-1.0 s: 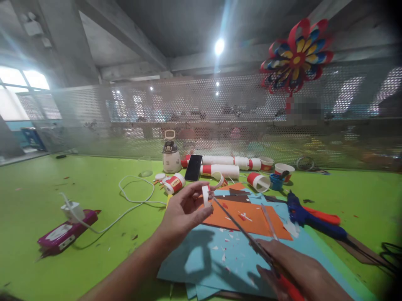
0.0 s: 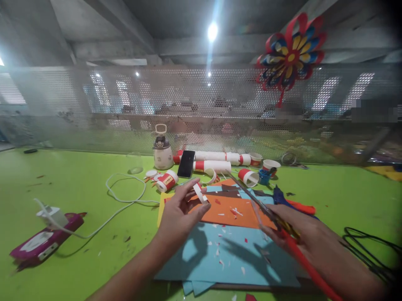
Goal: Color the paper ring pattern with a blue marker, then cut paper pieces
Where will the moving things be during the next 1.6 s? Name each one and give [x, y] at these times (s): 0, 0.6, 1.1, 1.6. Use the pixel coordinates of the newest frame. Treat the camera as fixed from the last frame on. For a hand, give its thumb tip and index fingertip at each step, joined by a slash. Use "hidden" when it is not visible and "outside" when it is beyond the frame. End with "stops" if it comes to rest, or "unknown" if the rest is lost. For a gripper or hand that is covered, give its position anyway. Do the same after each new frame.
scissors with red and yellow handles: [254, 233] [249, 236] [247, 241] [248, 241]
left hand: [210, 204]/[201, 183] [200, 203]/[195, 181] [200, 204]/[196, 184] [204, 206]/[200, 186]

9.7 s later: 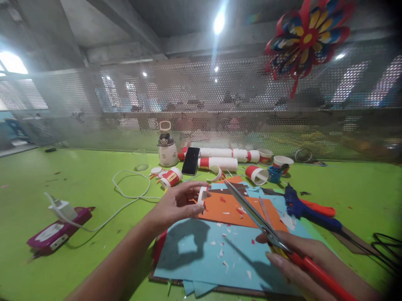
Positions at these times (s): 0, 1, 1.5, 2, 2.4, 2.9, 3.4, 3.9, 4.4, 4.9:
white paper cup base ring: [202, 196] [203, 199] [205, 196] [199, 189] [192, 186] [197, 188] [180, 178] [178, 175] [209, 203] [210, 209]
scissors with red and yellow handles: [271, 236] [281, 230] [277, 232] [272, 212] [283, 209] [298, 199] [262, 237] [267, 219] [265, 227] [266, 238]
left hand: [203, 209]/[208, 187] [198, 192]/[211, 189] [202, 184]/[211, 190] [197, 182]/[200, 173] [189, 183]/[193, 171] [193, 188]/[199, 175] [176, 175]/[179, 166] [172, 174]/[177, 161] [212, 216]/[215, 189] [205, 209]/[216, 196]
right hand: [269, 250]/[258, 247] [270, 229]/[266, 239] [259, 223]/[257, 215] [267, 216]/[270, 207] [274, 208]/[278, 199] [288, 200]/[291, 190] [260, 235]/[260, 222] [268, 225]/[270, 211] [270, 235]/[267, 220] [269, 229]/[264, 219]

